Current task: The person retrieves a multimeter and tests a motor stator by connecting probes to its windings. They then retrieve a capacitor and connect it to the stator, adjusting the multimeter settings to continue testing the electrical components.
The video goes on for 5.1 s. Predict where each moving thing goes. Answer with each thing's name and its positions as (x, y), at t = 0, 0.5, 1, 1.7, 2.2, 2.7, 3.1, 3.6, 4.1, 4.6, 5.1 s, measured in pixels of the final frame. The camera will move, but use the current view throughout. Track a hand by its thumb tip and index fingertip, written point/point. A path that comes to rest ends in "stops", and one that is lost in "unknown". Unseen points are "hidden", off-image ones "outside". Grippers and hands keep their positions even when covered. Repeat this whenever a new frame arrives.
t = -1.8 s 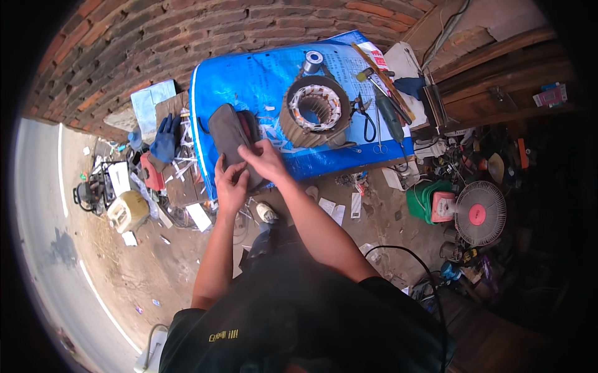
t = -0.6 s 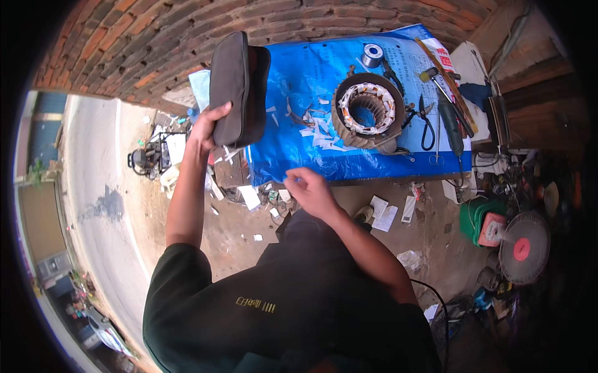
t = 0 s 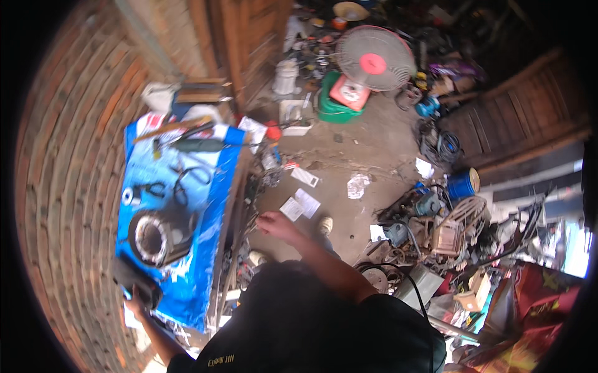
gray hand-crank insulation meter: hidden hidden hidden hidden hidden (423, 43) (423, 43) (424, 48) (433, 35) (455, 46) (463, 51)
left hand: (134, 287)/(124, 294) (230, 255)/(220, 255) (386, 130)/(382, 128) (418, 44)/(419, 44) (417, 28)/(414, 29) (411, 35)/(408, 35) (410, 46)/(406, 43) (408, 47)/(406, 45) (407, 47)/(404, 46) (393, 24)/(390, 22) (421, 38)/(417, 37)
right hand: (256, 221)/(256, 222) (351, 156)/(347, 161) (424, 121)/(421, 121) (448, 69)/(447, 70) (458, 75)/(458, 76) (456, 66)/(456, 67) (434, 47)/(434, 49) (427, 47)/(430, 49) (442, 39)/(441, 39) (466, 51)/(466, 52) (468, 54)/(469, 57)

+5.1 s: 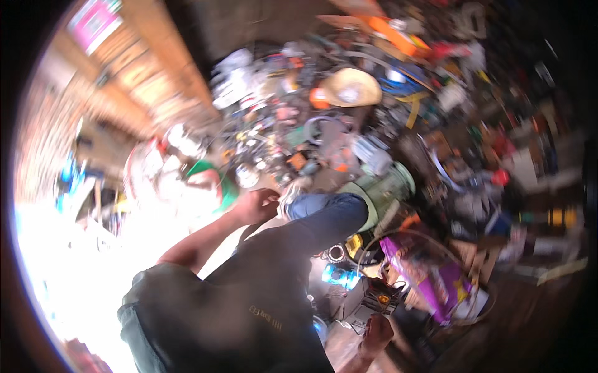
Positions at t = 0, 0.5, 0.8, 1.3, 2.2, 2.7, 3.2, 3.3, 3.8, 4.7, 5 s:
motor stator in round housing: hidden (59, 189) (59, 189) (59, 189) (59, 189) (59, 189) (59, 189) (61, 188) (62, 191) (65, 205) (55, 201)
gray hand-crank insulation meter: (369, 303) (263, 265) (156, 271) (101, 247) (62, 194) (64, 173) (54, 176) (54, 176) (54, 176) (54, 176) (63, 172)
left hand: (275, 206)/(276, 199) (225, 270)/(227, 259) (158, 287)/(159, 281) (113, 279)/(115, 277) (66, 217)/(67, 216) (65, 212)/(67, 210) (58, 197)/(60, 193) (58, 194)/(60, 189) (56, 194)/(59, 189) (53, 209)/(57, 206) (52, 207)/(52, 204)
right hand: (376, 315)/(370, 320) (290, 270)/(287, 269) (171, 267)/(170, 266) (107, 239)/(108, 238) (67, 184)/(68, 184) (68, 160)/(70, 161) (60, 169)/(63, 167) (62, 171)/(64, 172) (61, 176)/(62, 178) (58, 168)/(58, 163) (66, 162)/(68, 162)

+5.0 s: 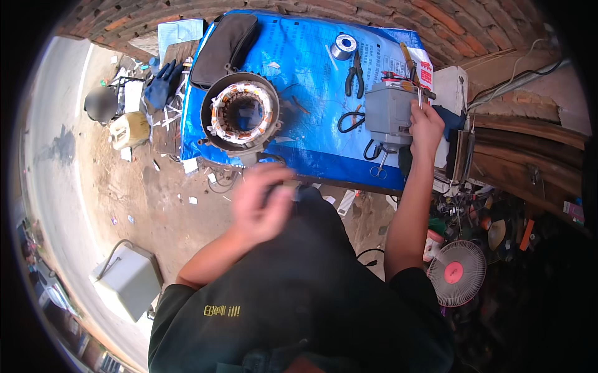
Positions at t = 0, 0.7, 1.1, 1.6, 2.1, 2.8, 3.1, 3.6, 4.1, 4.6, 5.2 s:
gray hand-crank insulation meter: (391, 114) (420, 185) (387, 182) (408, 200) (375, 162) (361, 157) stops
red test lead with clip: (392, 76) (392, 76) (392, 76) (392, 76) (392, 76) (324, 116) (323, 115) (333, 92) (333, 79) (330, 73) (430, 22)
black test lead with clip: hidden hidden hidden hidden hidden (342, 113) (342, 113) (347, 90) (342, 89) (346, 91) (416, 51)
black scissors: (360, 129) (360, 129) (360, 129) (372, 106) (367, 104) stops
left hand: (285, 183)/(286, 169) (339, 118)/(332, 113) (331, 143)/(327, 132) (361, 128)/(363, 104) (323, 119)/(328, 118) (321, 121)/(314, 111) (324, 119)/(321, 113) (340, 98)/(334, 96) (329, 107)/(328, 107) (333, 125)/(333, 127) (349, 101)/(348, 100)
right hand: (415, 105)/(411, 106) (442, 193)/(438, 183) (405, 190)/(402, 182) (427, 213)/(425, 204) (386, 164)/(381, 160) (346, 118)/(348, 115) (347, 119)/(348, 117) (347, 96)/(344, 90) (336, 98)/(336, 96) (340, 88)/(338, 92) (429, 43)/(419, 40)

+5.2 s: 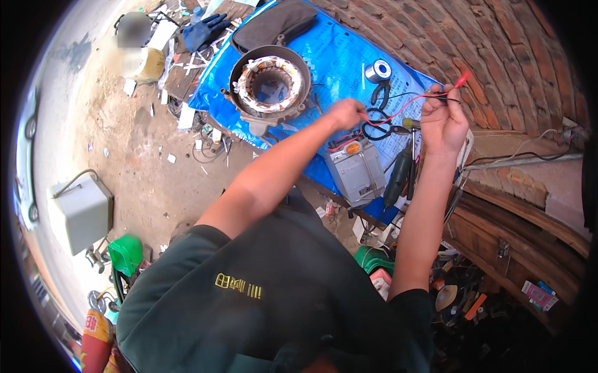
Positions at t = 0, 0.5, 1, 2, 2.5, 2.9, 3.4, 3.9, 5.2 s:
red test lead with clip: (462, 80) (510, 134) (522, 139) outside outside hidden (94, 214) (121, 191) (233, 181)
black test lead with clip: (443, 96) (498, 139) (496, 141) (511, 81) (539, 94) (486, 61) (330, 54) (318, 55) (308, 54)
left hand: (362, 120)/(361, 119) (388, 98)/(390, 101) (383, 40)/(378, 37) outside/(450, 9) unknown
right hand: (456, 94)/(449, 88) (506, 139)/(505, 132) (507, 144)/(503, 130) (521, 76)/(514, 59) (539, 96)/(540, 78) (484, 70)/(486, 59) (333, 61)/(334, 50) (322, 58)/(322, 52) (328, 69)/(336, 66)

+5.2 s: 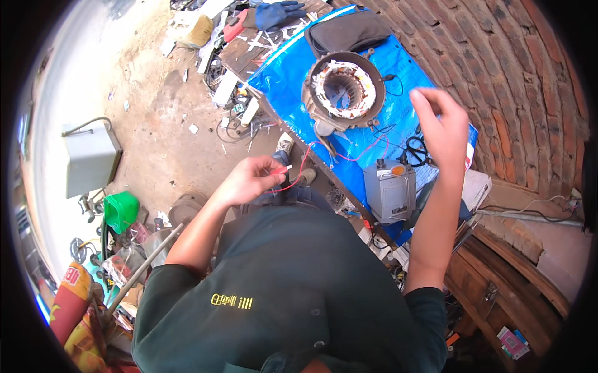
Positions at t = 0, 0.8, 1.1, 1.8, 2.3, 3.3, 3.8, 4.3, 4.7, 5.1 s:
gray hand-crank insulation meter: (391, 191) (391, 191) (391, 191) (391, 191) (394, 191) (402, 201) (400, 198) (393, 189) (393, 190) (390, 186)
red test lead with clip: (282, 172) (320, 171) stops
left hand: (283, 179)/(283, 175) (321, 173)/(322, 176) (323, 171)/(323, 175) (349, 218)/(351, 194) (384, 209)/(384, 189) (403, 182)/(402, 173) (405, 199)/(404, 183) (384, 212)/(387, 168) stops
right hand: (413, 98)/(416, 97) (388, 218)/(382, 221) (387, 219)/(383, 221) (395, 234)/(394, 228) (392, 227)/(395, 223) (376, 224)/(379, 219) (367, 209)/(392, 206) (354, 215)/(356, 211) (376, 225)/(378, 222) (358, 217)/(361, 216)

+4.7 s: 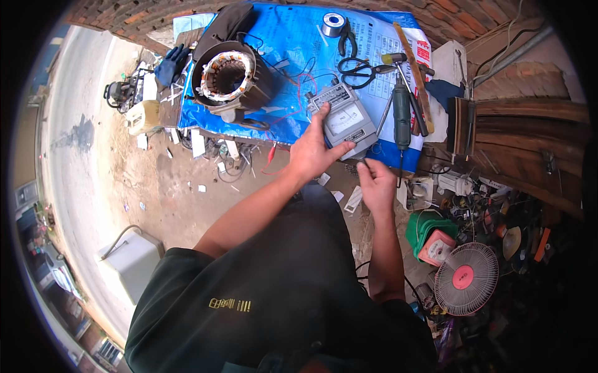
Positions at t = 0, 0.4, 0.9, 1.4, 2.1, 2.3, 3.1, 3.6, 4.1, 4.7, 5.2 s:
red test lead with clip: (272, 153) (272, 153) (272, 153) (272, 153) (272, 153) (272, 153) (272, 153) (272, 150) (271, 152) (190, 113) (190, 105)
left hand: (351, 147)/(320, 105) (352, 148)/(320, 106) (352, 147)/(318, 106) (352, 147)/(321, 106) (351, 149)/(320, 108) (354, 147)/(322, 105) (352, 142)/(320, 101) (274, 158)/(266, 151) (273, 157)/(275, 160) (193, 120)/(190, 114) (194, 111)/(190, 106)
right hand: (362, 165)/(364, 161) (344, 168)/(347, 166) (359, 164)/(363, 162) (359, 160)/(361, 158) (363, 165)/(365, 165) (356, 165)/(358, 166) (349, 176)/(350, 173) (335, 187)/(336, 183) (334, 180)/(334, 177) (325, 178)/(325, 176) (323, 180)/(323, 178)

